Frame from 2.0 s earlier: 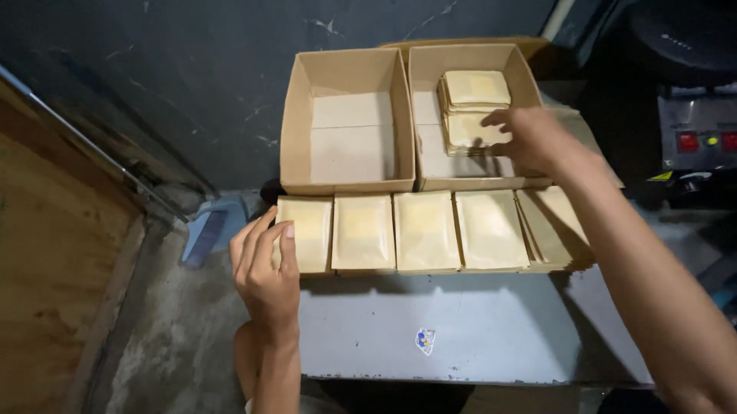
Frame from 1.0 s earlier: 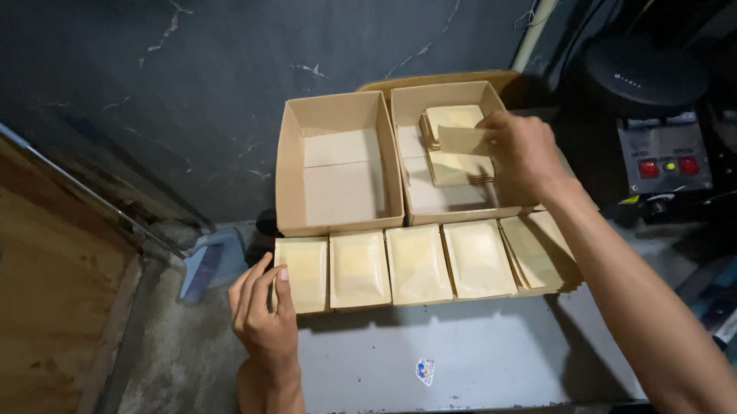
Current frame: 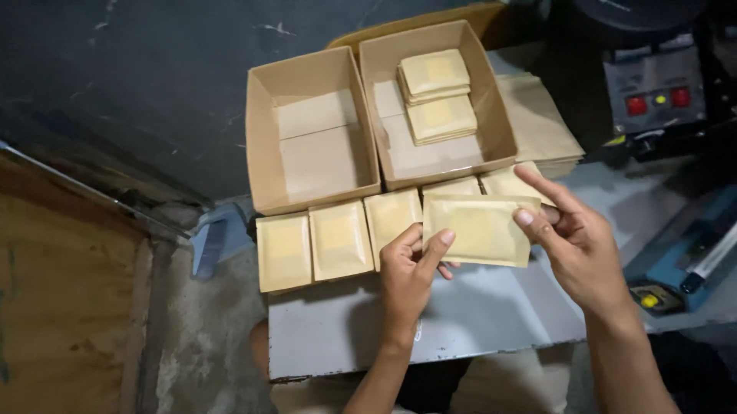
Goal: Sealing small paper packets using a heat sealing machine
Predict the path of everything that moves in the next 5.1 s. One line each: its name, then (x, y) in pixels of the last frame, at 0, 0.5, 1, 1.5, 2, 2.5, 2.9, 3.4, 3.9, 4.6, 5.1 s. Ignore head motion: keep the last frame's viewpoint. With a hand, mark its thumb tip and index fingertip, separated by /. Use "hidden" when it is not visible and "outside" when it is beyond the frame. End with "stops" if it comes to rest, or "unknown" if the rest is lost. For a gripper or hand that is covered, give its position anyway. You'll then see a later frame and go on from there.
tan paper packet: (479, 230) (508, 227) (600, 225) (713, 233) (712, 212) (718, 206) (714, 204) (710, 204) (698, 204) (695, 203) (708, 207)
left hand: (449, 233)/(418, 264) (498, 236)/(489, 233) (576, 228)/(551, 207) (693, 230)/(680, 210) (695, 212)/(682, 192) (699, 203)/(686, 184) (674, 200)/(675, 172) (648, 218)/(670, 180) (640, 210)/(662, 182) (637, 210)/(663, 184) (653, 215)/(677, 194)
right hand: (517, 218)/(517, 172) (562, 241)/(564, 206) outside outside outside outside outside outside/(735, 274) (736, 276)/(732, 277) (733, 277)/(728, 277) outside

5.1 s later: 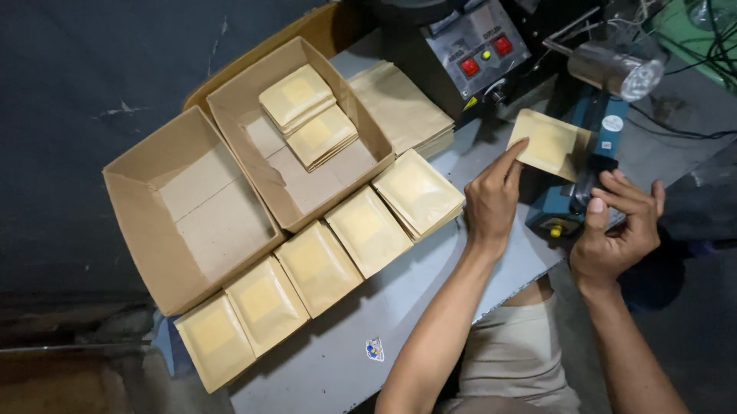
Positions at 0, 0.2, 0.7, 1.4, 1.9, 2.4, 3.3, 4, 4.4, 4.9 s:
tan paper packet: (549, 145) (551, 147) (557, 158) (555, 152) (553, 147) (557, 144) (553, 147) stops
blue heat sealer arm with black handle: (607, 144) (610, 146) (632, 137) (639, 127) (628, 130) (614, 139) (607, 145) (615, 146) (614, 145) (619, 152)
left hand: (516, 164)/(524, 140) (519, 167)/(526, 143) (534, 165)/(542, 157) (536, 132)/(519, 118) (534, 125)/(522, 113) (521, 128)/(518, 116) (513, 147)/(526, 129) (525, 148)/(529, 128) (534, 152)/(526, 128) (551, 158)/(546, 143)
right hand: (600, 198)/(597, 196) (605, 198)/(599, 196) (642, 179)/(633, 177) (641, 166)/(634, 169) (620, 181)/(619, 180) (605, 194)/(602, 193) (603, 196)/(600, 195) (607, 198)/(603, 197) (608, 200)/(604, 197) (613, 203)/(607, 199)

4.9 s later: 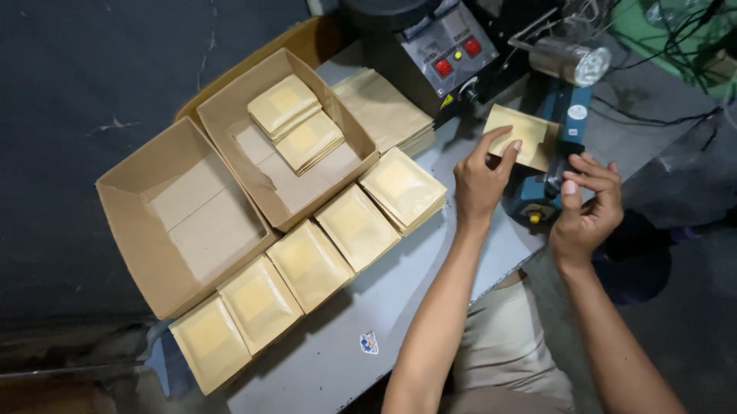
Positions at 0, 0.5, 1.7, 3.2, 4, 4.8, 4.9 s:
tan paper packet: (521, 137) (515, 133) (282, 233) (311, 254) (284, 276) (316, 277) (313, 279)
blue heat sealer arm with black handle: (572, 131) (591, 123) (572, 160) hidden hidden hidden hidden
left hand: (517, 143)/(511, 130) (506, 150)/(507, 139) (285, 249)/(264, 251) (242, 285)/(263, 235) (244, 248)/(248, 253) (285, 257)/(290, 263) (277, 259)/(286, 265)
right hand: (572, 179)/(568, 177) (600, 158)/(590, 156) (302, 177)/(323, 205) (320, 206)/(328, 213) (301, 241)/(313, 260) (315, 238)/(340, 252) (313, 242)/(336, 255)

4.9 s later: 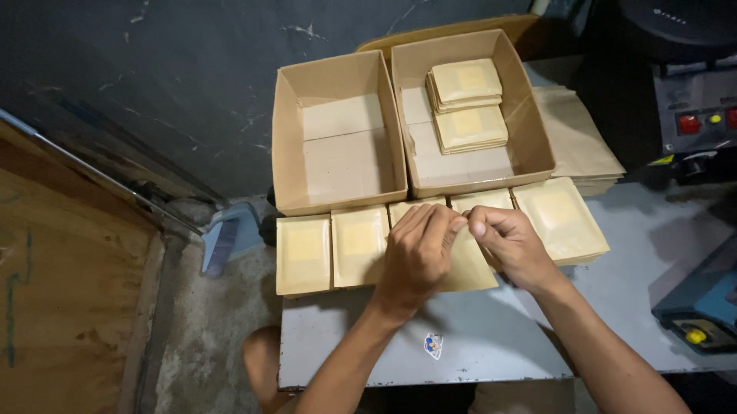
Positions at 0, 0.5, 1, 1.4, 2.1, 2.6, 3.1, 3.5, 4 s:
tan paper packet: (463, 256) (449, 264) (464, 243) (440, 235) (467, 259) (444, 217) (442, 191) (477, 192) (492, 181)
left hand: (466, 218)/(457, 229) (445, 209)/(453, 200) (461, 227)/(454, 220) (444, 208)/(434, 209) (475, 237)/(465, 235) (420, 194)/(419, 198) (418, 199)/(407, 201) (449, 205)/(441, 223) (452, 211)/(445, 206)
right hand: (471, 223)/(483, 248) (464, 250)/(458, 241) (485, 210)/(482, 216) (478, 219)/(460, 217) (490, 206)/(488, 230) (480, 212)/(448, 202) (470, 217)/(476, 222) (514, 180)/(514, 185) (539, 172)/(542, 186)

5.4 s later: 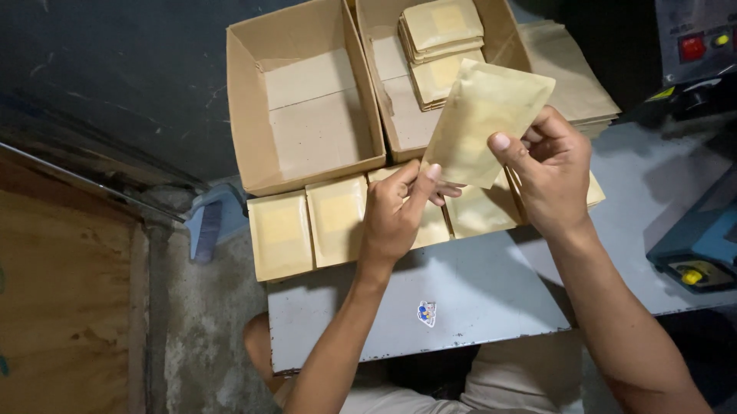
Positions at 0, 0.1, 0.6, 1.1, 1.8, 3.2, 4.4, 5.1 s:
tan paper packet: (486, 124) (488, 123) (482, 128) (462, 203) (466, 208) (477, 189) (484, 196) (484, 196)
left hand: (443, 166)/(445, 192) (443, 167)/(445, 194) (456, 181)/(435, 179) (453, 178)/(432, 203) (434, 171)/(438, 192) (419, 191)/(417, 183) (403, 168)/(398, 146) (403, 175)/(394, 150)
right hand: (493, 132)/(504, 122) (498, 131)/(508, 123) (498, 136)/(503, 135) (466, 162)/(471, 180) (480, 153)/(477, 174) (484, 168)/(495, 150) (480, 138)/(482, 134) (442, 57)/(427, 26)

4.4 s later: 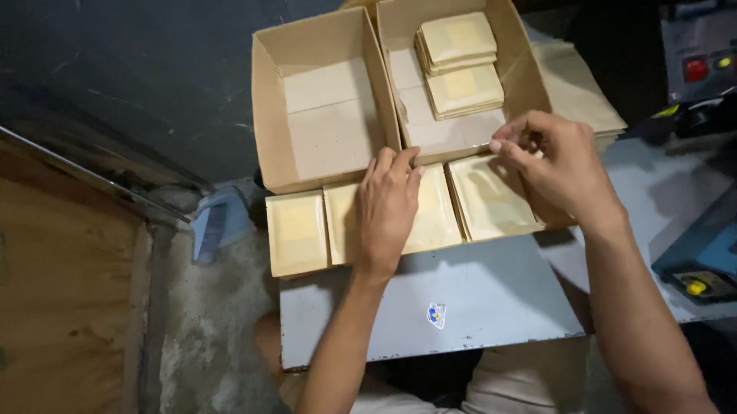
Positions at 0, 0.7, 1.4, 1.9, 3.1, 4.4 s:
tan paper packet: (457, 37) (457, 37) (443, 34) (446, 34) (480, 1) (464, 203)
left hand: (420, 170)/(416, 149) (419, 176)/(411, 152) (422, 175)/(413, 152) (425, 175)/(414, 153) (425, 162)/(397, 127) (457, 172)/(446, 193)
right hand: (495, 143)/(497, 140) (456, 69)/(443, 40) (444, 63)/(441, 42) (460, 56)/(448, 37) (507, 25)/outside (475, 182)/(484, 176)

